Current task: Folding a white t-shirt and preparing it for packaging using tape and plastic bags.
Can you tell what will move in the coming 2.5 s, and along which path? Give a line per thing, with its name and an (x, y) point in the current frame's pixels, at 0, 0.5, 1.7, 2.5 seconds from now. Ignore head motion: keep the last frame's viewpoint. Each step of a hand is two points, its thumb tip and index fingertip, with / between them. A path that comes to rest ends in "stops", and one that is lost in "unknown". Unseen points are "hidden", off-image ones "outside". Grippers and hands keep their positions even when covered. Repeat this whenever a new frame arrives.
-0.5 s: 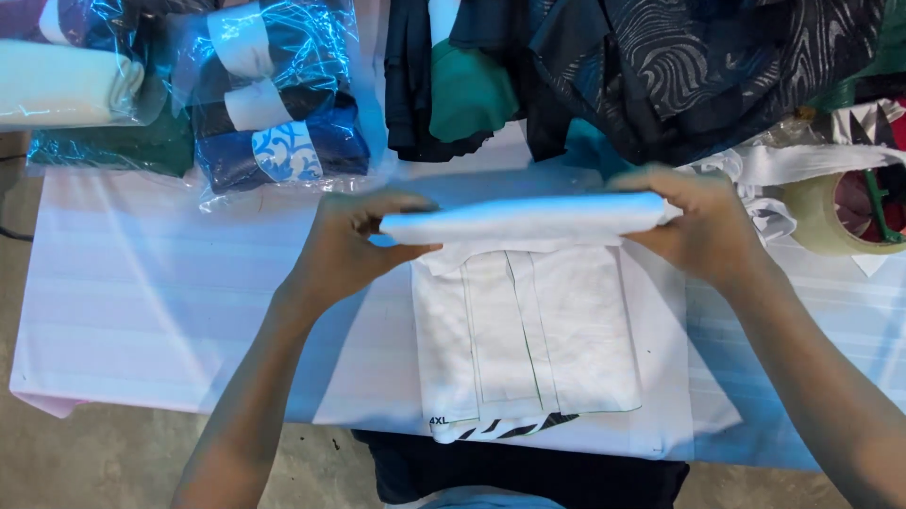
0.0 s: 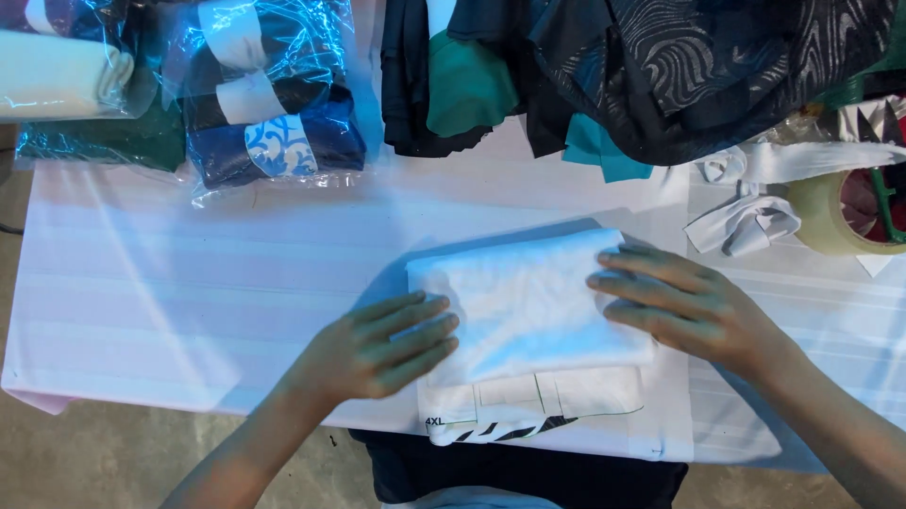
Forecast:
white t-shirt: (529, 328) (532, 334) (534, 302) (515, 293)
left hand: (442, 351)/(453, 341) (500, 320)/(489, 252) (493, 396)/(483, 312) (521, 345)/(492, 251)
right hand: (626, 329)/(603, 310) (574, 282)/(559, 237) (625, 388)/(592, 312) (522, 315)/(545, 248)

